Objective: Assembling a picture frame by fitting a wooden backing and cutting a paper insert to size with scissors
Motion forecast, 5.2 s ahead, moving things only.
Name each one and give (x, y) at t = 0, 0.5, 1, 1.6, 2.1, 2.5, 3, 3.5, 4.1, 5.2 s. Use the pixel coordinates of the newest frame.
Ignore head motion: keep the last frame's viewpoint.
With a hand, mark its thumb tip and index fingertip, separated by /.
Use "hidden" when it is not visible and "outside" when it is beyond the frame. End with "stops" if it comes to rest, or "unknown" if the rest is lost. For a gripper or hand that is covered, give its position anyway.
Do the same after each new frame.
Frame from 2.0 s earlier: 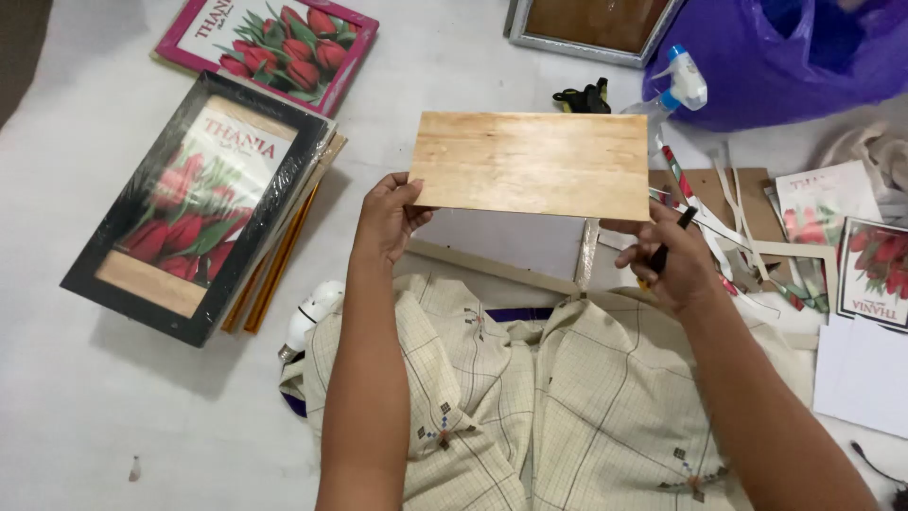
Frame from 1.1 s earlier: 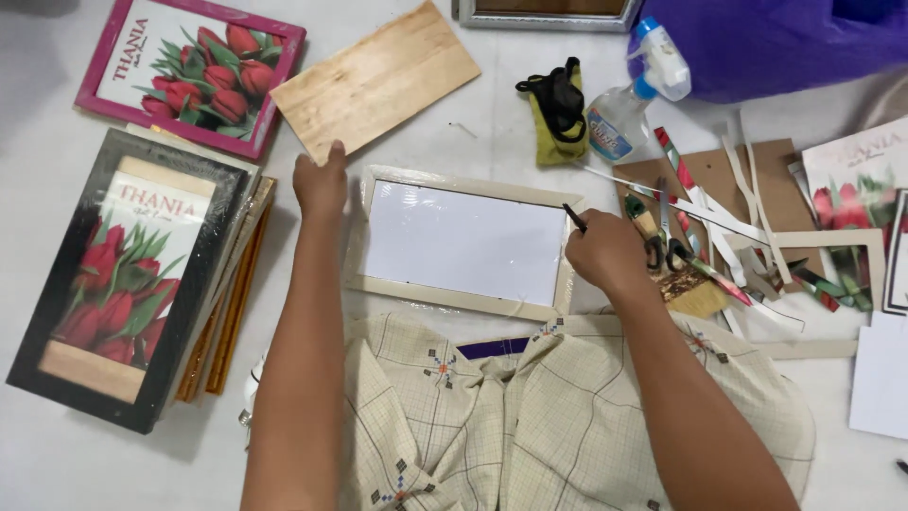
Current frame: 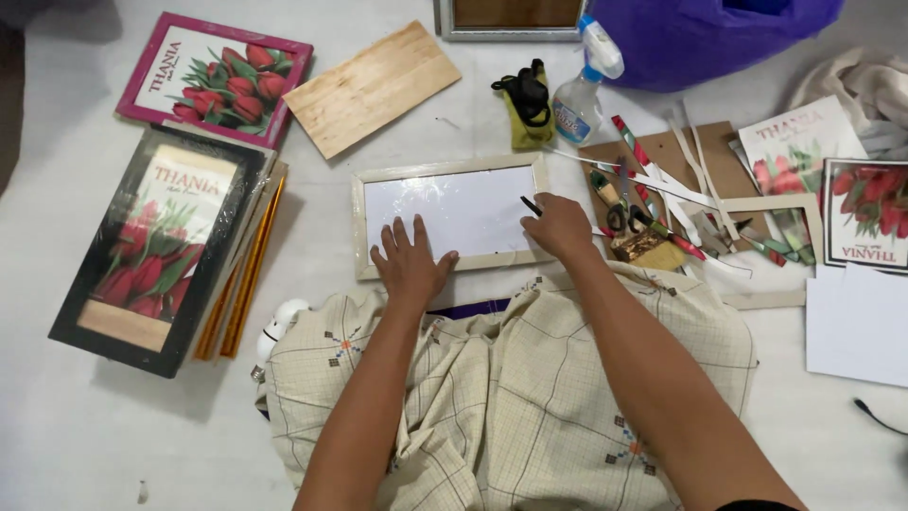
black and yellow craft knife: (536, 212) (518, 216) (519, 211) (541, 188) (556, 176) (552, 187) (470, 228) (751, 148) (521, 227) (522, 223)
torn piece of clear plastic wrap: (454, 217) (455, 218) (457, 219) (455, 215) (452, 217) (454, 219) (444, 235) (629, 169) (648, 189) (648, 189)
left hand: (452, 255)/(416, 221) (435, 233)/(405, 202) (436, 222)/(414, 195) (414, 214)/(405, 185) (403, 234)/(413, 227) (422, 234)/(421, 223) (449, 227)/(443, 204) (457, 238)/(389, 225) (475, 242)/(393, 230) (478, 244)/(396, 226)
right hand: (533, 221)/(541, 200) (508, 225)/(520, 208) (511, 216)/(524, 197) (534, 193)/(537, 188) (545, 178)/(548, 176) (543, 193)/(546, 181) (454, 243)/(457, 226) (705, 184)/(738, 159) (520, 235)/(531, 213) (524, 238)/(529, 214)

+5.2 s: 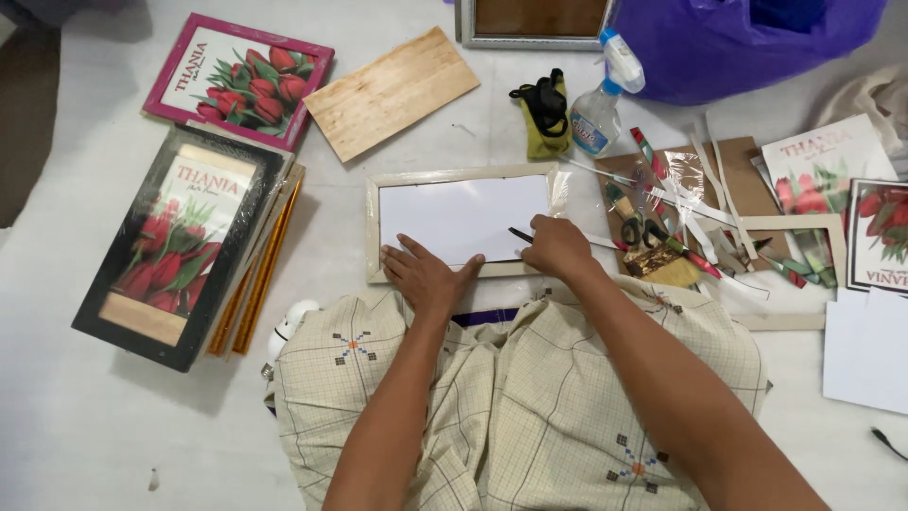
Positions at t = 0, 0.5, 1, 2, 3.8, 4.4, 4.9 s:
black and yellow craft knife: (528, 237) (517, 251) (508, 260) (531, 240) outside (790, 280) (757, 192)
white paper insert: (464, 219) (467, 219) (471, 217) (485, 208) outside outside outside
tulip-print card with plain grey back: (826, 169) (826, 169) (826, 169) (826, 169) (826, 169) (826, 169) (803, 184)
left hand: (482, 257)/(400, 237) (484, 265)/(403, 236) (468, 268)/(418, 233) (470, 266)/(401, 245) (467, 269)/(418, 240) (471, 265)/(421, 240) (466, 254)/(427, 231)
right hand: (528, 253)/(536, 228) (526, 261)/(524, 231) (525, 256)/(520, 246) (527, 245)/(530, 225) outside (777, 274)/(766, 281) (737, 195)/(761, 195)

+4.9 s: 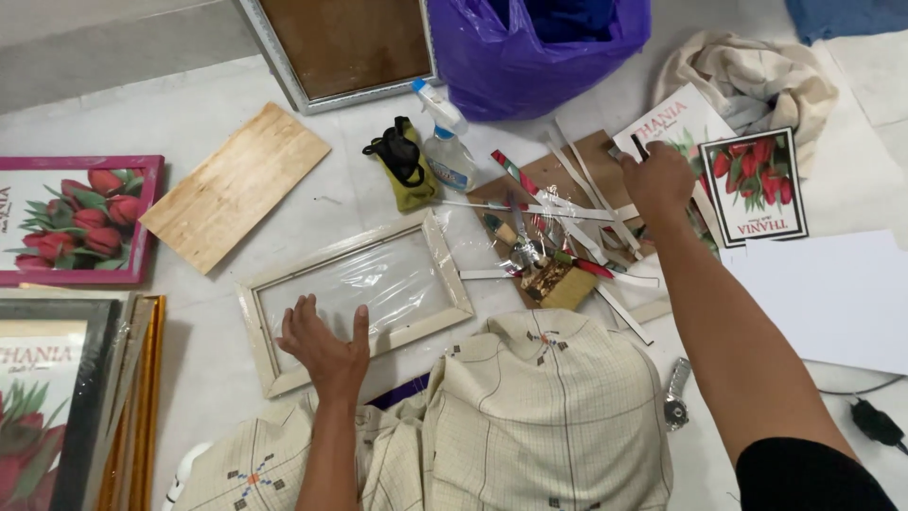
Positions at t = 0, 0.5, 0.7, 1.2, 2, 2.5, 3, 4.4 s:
black and yellow craft knife: (643, 152) (665, 127) (779, 97) (563, 224) (434, 216) (377, 231) (407, 246) (423, 250)
tulip-print card with plain grey back: (680, 136) (704, 114) (777, 83) (450, 208) (227, 290) (270, 237) (320, 296) (339, 291)
left hand: (365, 308)/(315, 296) (367, 300)/(320, 290) (369, 303)/(321, 292) (330, 308)/(291, 272) (235, 307)/(228, 294) (295, 286)/(301, 281) (298, 305)/(295, 300) (304, 313)/(300, 305)
right hand: (625, 160)/(648, 153) (670, 140)/(678, 141) (777, 98)/(774, 99) (548, 158)/(549, 178) (446, 233)/(453, 227) (377, 237)/(389, 226) (421, 264)/(427, 251) (437, 269)/(446, 267)

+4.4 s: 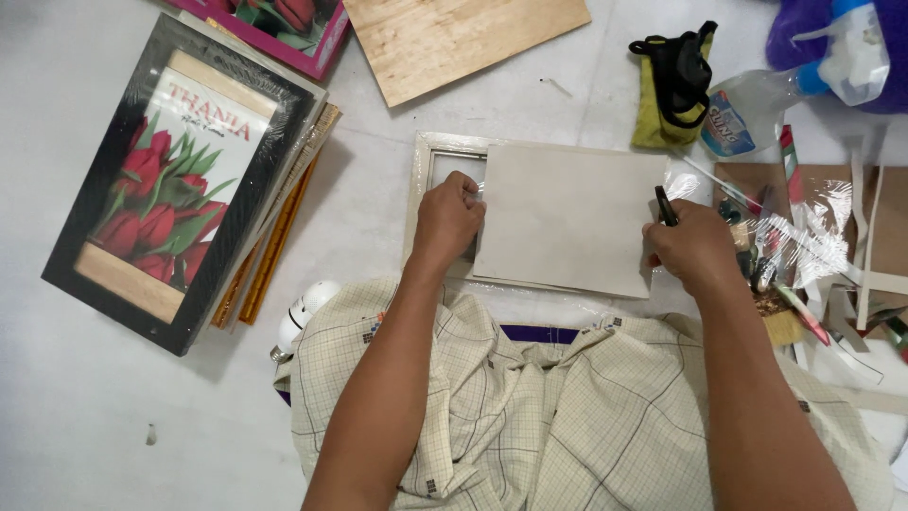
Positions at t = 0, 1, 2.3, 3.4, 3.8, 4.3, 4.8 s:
black and yellow craft knife: (667, 213) (668, 211) (781, 209) (656, 57) stops
tulip-print card with plain grey back: (570, 220) (566, 220) (510, 127) (506, 88) (511, 96) stops
black-handled scissors: (768, 253) (768, 253) (768, 253) (768, 253) (800, 263) (840, 300) (836, 312)
left hand: (479, 209)/(475, 197) (482, 208)/(471, 196) (459, 179)/(455, 169) (469, 166)/(460, 142) (471, 172)/(459, 158) (483, 172)/(470, 158) (498, 194)/(495, 190)
right hand: (650, 235)/(652, 235) (661, 234)/(656, 227) (786, 197)/(783, 191) (798, 290)/(799, 281) (804, 297)/(809, 292) (835, 345)/(847, 321) (797, 362)/(821, 336)

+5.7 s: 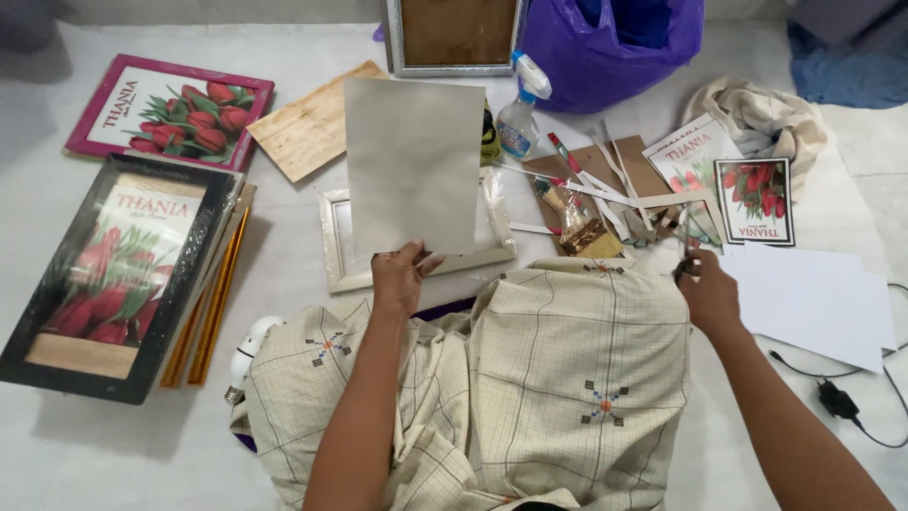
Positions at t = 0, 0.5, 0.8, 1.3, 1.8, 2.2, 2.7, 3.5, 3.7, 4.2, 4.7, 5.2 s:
tulip-print card with plain grey back: (413, 168) (443, 147) (445, 152) (451, 148) (383, 165) (389, 179) (389, 171) (391, 168) (391, 169) (390, 156) (354, 170) (363, 172)
black-handled scissors: (687, 253) (683, 183) (689, 173) (549, 179) (484, 245) (464, 251) (463, 237) (464, 235) (465, 236) (474, 232) (466, 244) (466, 242)
left hand: (419, 243)/(417, 239) (461, 232)/(462, 231) (458, 236)/(459, 230) (466, 229)/(464, 221) (425, 208)/(422, 204) (427, 208)/(419, 203) (432, 213)/(424, 209) (433, 211)/(425, 205) (433, 210)/(424, 205) (366, 219)/(383, 201) (323, 194)/(314, 191) (332, 191)/(325, 190)
right hand: (683, 276)/(690, 256) (690, 178)/(678, 176) (684, 174)/(673, 173) (519, 208)/(536, 182) (473, 268)/(475, 242) (457, 270)/(454, 250) (459, 261)/(453, 240) (460, 260)/(455, 239) (462, 261)/(457, 241) (472, 258)/(465, 240) (474, 272)/(464, 252) (467, 268)/(459, 246)

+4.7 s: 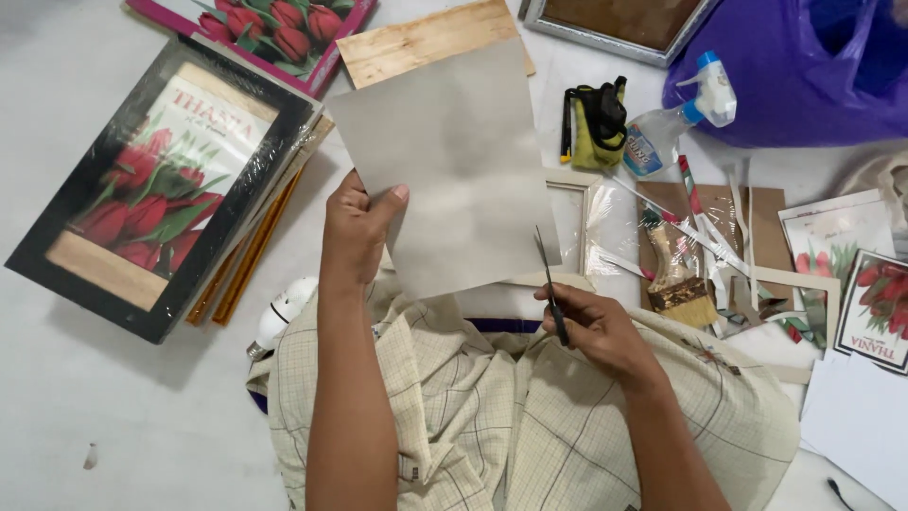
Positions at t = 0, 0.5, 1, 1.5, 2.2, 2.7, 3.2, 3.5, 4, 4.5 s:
tulip-print card with plain grey back: (451, 168) (463, 175) (459, 174) (475, 191) (477, 193) (473, 197) (484, 204) (483, 203) (488, 209) (489, 210)
black-handled scissors: (550, 290) (551, 287) (551, 283) (554, 286) (554, 284) (559, 288) (561, 278) stops
left hand: (405, 188)/(392, 178) (418, 188)/(408, 182) (419, 187)/(408, 183) (434, 198)/(422, 191) (434, 201)/(424, 193) (433, 201)/(425, 190) (439, 205)/(433, 193) (439, 204)/(433, 195) stops
right hand: (551, 328)/(545, 297) (544, 320)/(540, 286) (545, 318)/(542, 287) (545, 317)/(542, 287) (547, 318)/(544, 286) (551, 321)/(546, 288) (549, 317)/(545, 283) (551, 315)/(547, 279) (559, 309)/(550, 274) (562, 307)/(555, 274)

